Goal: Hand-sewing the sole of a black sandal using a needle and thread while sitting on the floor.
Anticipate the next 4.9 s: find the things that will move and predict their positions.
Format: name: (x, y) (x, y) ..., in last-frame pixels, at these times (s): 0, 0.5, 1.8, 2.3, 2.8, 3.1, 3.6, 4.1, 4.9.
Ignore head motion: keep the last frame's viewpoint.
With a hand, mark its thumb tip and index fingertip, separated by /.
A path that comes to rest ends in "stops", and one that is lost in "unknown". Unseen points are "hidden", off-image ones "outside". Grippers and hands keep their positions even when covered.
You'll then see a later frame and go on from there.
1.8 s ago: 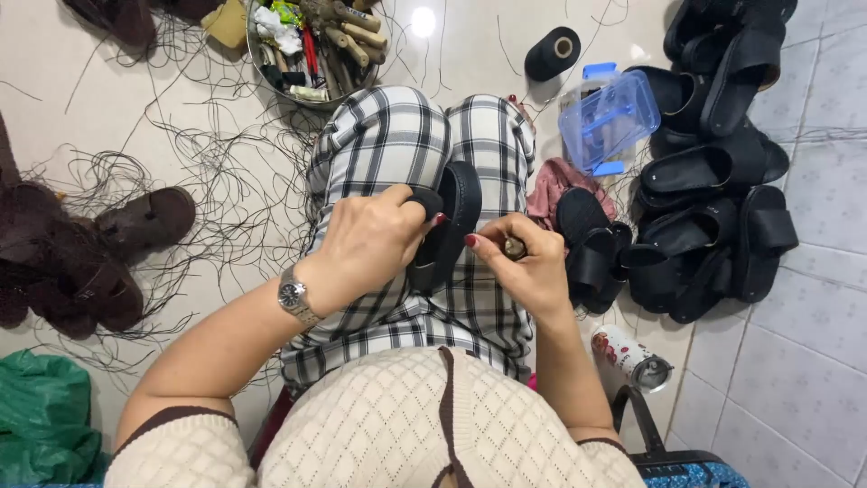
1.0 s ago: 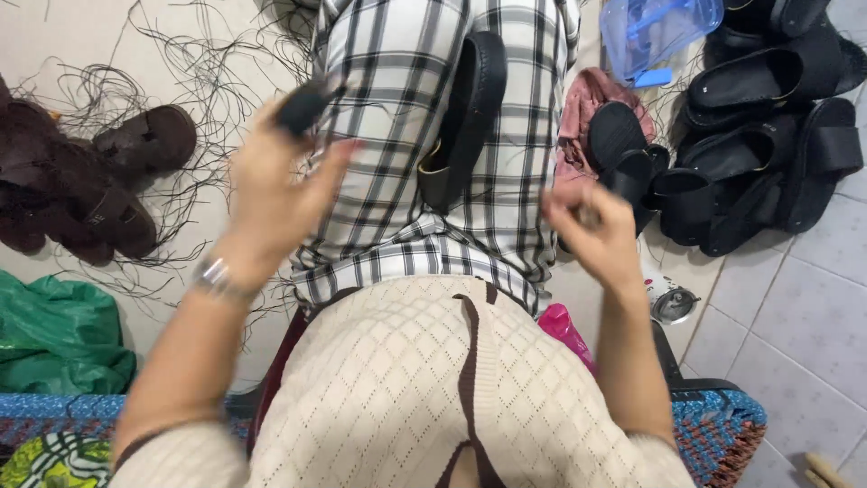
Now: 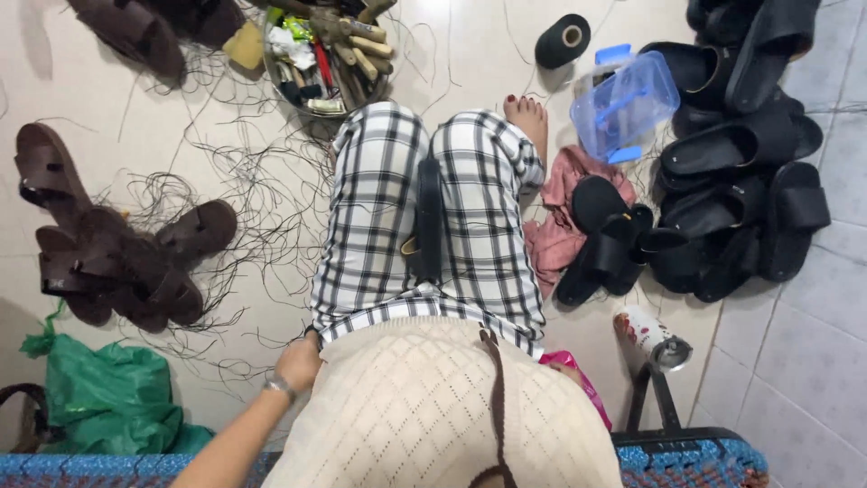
black sandal: (427, 220) (431, 207) (425, 203) (439, 198) (437, 197) (431, 197) (422, 199) (422, 213) (422, 213)
wooden-handled sewing awl: (481, 215) (441, 176) (486, 246) (488, 248) (489, 245) (485, 239) (461, 230) (454, 238) (454, 251)
black sewing thread: hidden hidden (423, 223) hidden hidden hidden hidden (427, 225) (434, 246)
left hand: (328, 358)/(314, 344) (431, 253)/(412, 259) (233, 162)/(176, 163) (428, 226)/(412, 182) (430, 223)/(417, 185) (429, 222)/(414, 187) (420, 220)/(414, 181) (421, 238)/(391, 245) (409, 264)/(420, 246)
right hand: (566, 353)/(564, 348) (409, 171)/(422, 130) (485, 256)/(450, 224) (485, 252)/(450, 221) (489, 254)/(453, 213) (480, 245)/(448, 217) (471, 236)/(442, 217) (456, 249)/(449, 236) (486, 272)/(452, 250)

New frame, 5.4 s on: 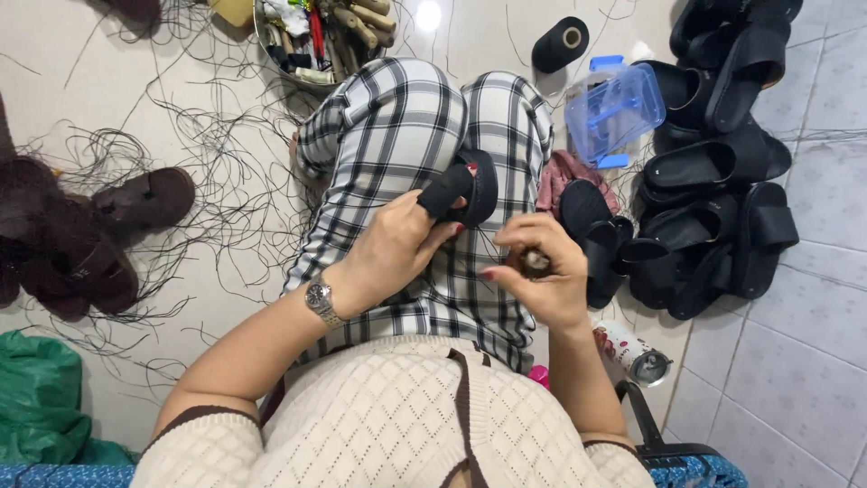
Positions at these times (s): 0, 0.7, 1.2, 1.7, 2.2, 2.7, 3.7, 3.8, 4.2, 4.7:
black sandal: (474, 190) (491, 182) (471, 187) (471, 187) (471, 187) (471, 187) (471, 187) (467, 171) (459, 181) (459, 181)
wooden-handled sewing awl: (534, 259) (555, 260) (472, 242) (822, 345) (510, 271) (534, 240) (510, 198) (489, 201) (617, 193) (508, 240)
black sewing thread: (485, 240) (502, 236) (444, 234) (482, 234) (466, 233) (479, 219) (459, 201) (450, 203) (501, 198) (458, 214)
left hand: (459, 222)/(453, 211) (477, 220)/(454, 226) (430, 244)/(431, 237) (105, 78)/(96, 104) (447, 222)/(418, 229) (456, 198)/(422, 219) (447, 190)/(419, 213) (441, 216)/(416, 224) (368, 163)/(338, 193) (444, 205)/(417, 211)
right hand: (483, 266)/(498, 241) (512, 248)/(540, 273) (466, 246)/(454, 229) outside (482, 243)/(483, 249) (492, 220)/(493, 221) (477, 182)/(505, 147) (454, 182)/(485, 134) (589, 177)/(583, 160) (472, 217)/(481, 219)

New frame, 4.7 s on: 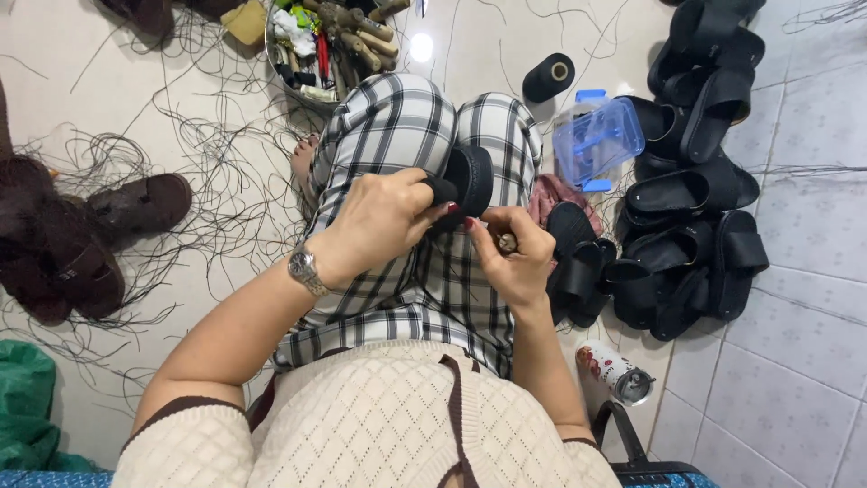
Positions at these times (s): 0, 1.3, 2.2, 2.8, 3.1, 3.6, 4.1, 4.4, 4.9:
black sandal: (469, 182) (469, 182) (477, 183) (471, 180) (470, 174) (475, 183) (475, 183) (475, 183) (481, 194)
wooden-handled sewing awl: (505, 243) hidden (525, 233) (489, 213) (486, 206) (485, 225) (486, 218) (503, 235) (539, 268)
black sewing thread: (459, 217) hidden hidden hidden hidden (452, 214) (463, 210) (477, 223) (484, 244)
left hand: (446, 207)/(420, 212) (216, 99)/(223, 103) (452, 208)/(455, 174) (451, 203)/(454, 171) (449, 202)/(457, 160) (437, 230)/(403, 237) (442, 212)/(449, 197) (447, 231)/(462, 213) (465, 219)/(446, 222)
right hand: (471, 221)/(481, 222) (511, 300)/(490, 263) (518, 241)/(493, 199) (505, 235)/(480, 201) (498, 225)/(479, 194) (485, 242)/(484, 227) (496, 230)/(490, 213) (533, 269)/(504, 234) (496, 270)/(500, 266)

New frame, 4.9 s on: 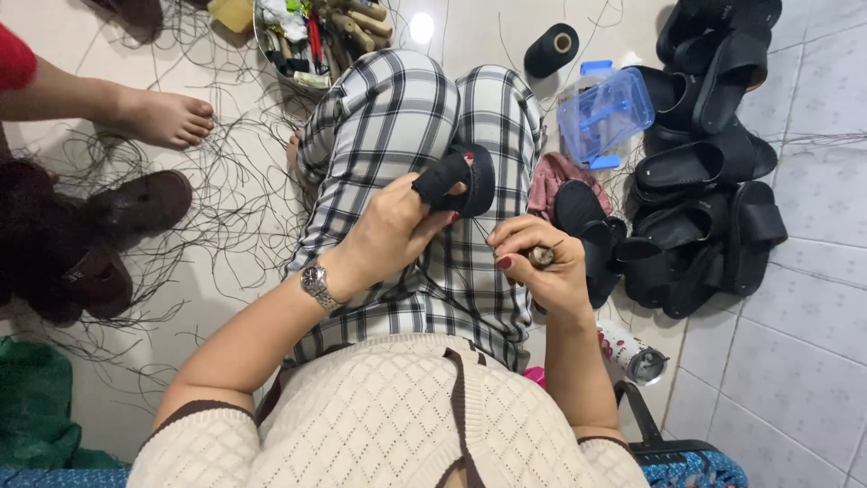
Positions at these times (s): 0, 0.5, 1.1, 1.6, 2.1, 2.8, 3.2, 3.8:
wooden-handled sewing awl: (539, 255) (567, 242) (681, 279) (523, 244) (510, 231) (516, 219) (523, 222) (499, 206)
black sewing thread: (481, 232) (498, 233) (493, 223) (467, 224) (461, 208) (428, 204) (441, 208) hidden
left hand: (459, 208)/(438, 213) (457, 212)/(429, 223) (281, 126)/(249, 163) (436, 208)/(415, 214) (444, 187)/(416, 209) (146, 134)/(109, 119) (439, 220)/(431, 105) (457, 196)/(444, 177)
right hand: (495, 259)/(499, 254) (534, 245)/(535, 249) (683, 255)/(676, 250) (485, 237)/(493, 213) (473, 213)/(474, 225) (518, 242)/(499, 202) (515, 233)/(487, 195) (518, 234)/(490, 190)

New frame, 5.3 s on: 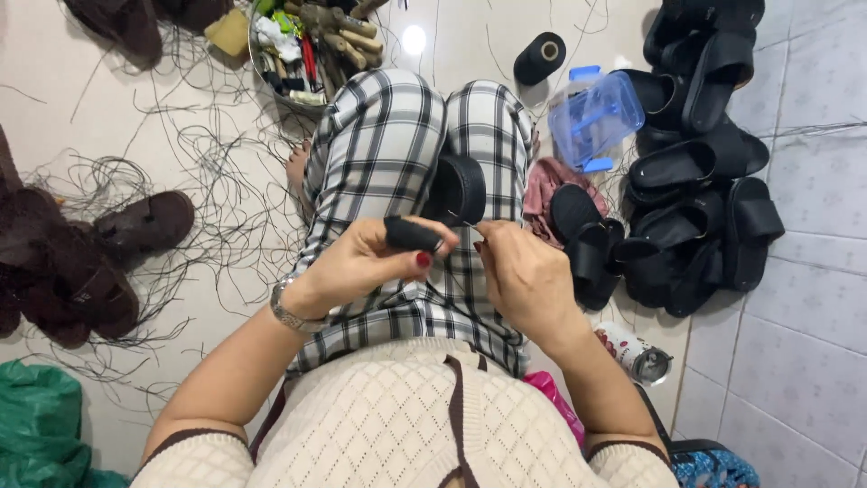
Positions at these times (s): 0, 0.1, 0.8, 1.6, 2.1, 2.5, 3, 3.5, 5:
wooden-handled sewing awl: (474, 226) (471, 227) (532, 282) (528, 265) (699, 289) (614, 264) (515, 257) (518, 263) (480, 220)
black sewing thread: (451, 230) (451, 224) (473, 246) (465, 249) (485, 238) (486, 226) (460, 234) (461, 235) hidden
left hand: (433, 260)/(448, 244) (433, 238)/(439, 224) (444, 230)/(437, 216) (428, 231)/(406, 241) (276, 165)/(257, 193) (346, 179)/(349, 154) (441, 214)/(408, 226) (439, 209)/(402, 222) (442, 211)/(450, 182)
right hand: (485, 238)/(477, 226) (481, 239)/(474, 225) (490, 274)/(489, 260) (498, 266)/(488, 265) (704, 276)/(713, 270) (595, 238)/(595, 221) (477, 242)/(478, 246) (471, 257)/(473, 259) (507, 249)/(477, 215)

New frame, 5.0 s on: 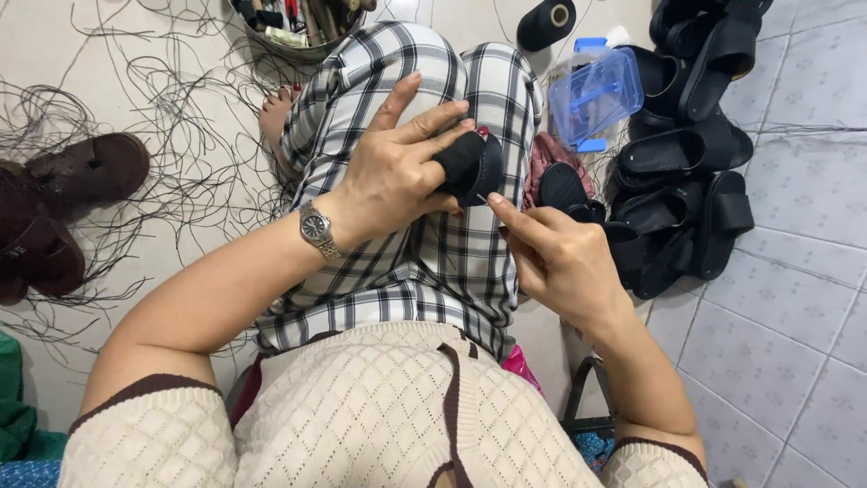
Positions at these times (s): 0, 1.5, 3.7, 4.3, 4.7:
wooden-handled sewing awl: (494, 205) (488, 207) (763, 315) (507, 256) (507, 258)
black sewing thread: hidden (462, 200) (494, 232) (463, 235) (466, 231)
left hand: (450, 191)/(464, 160) (438, 223)/(456, 205) (200, 74)/(166, 105) (440, 231)/(425, 238) (460, 207)/(415, 208)
right hand: (519, 238)/(493, 200) (493, 218)/(491, 205) (731, 272)/(757, 283) (471, 243)/(472, 247) (474, 234)/(473, 245)

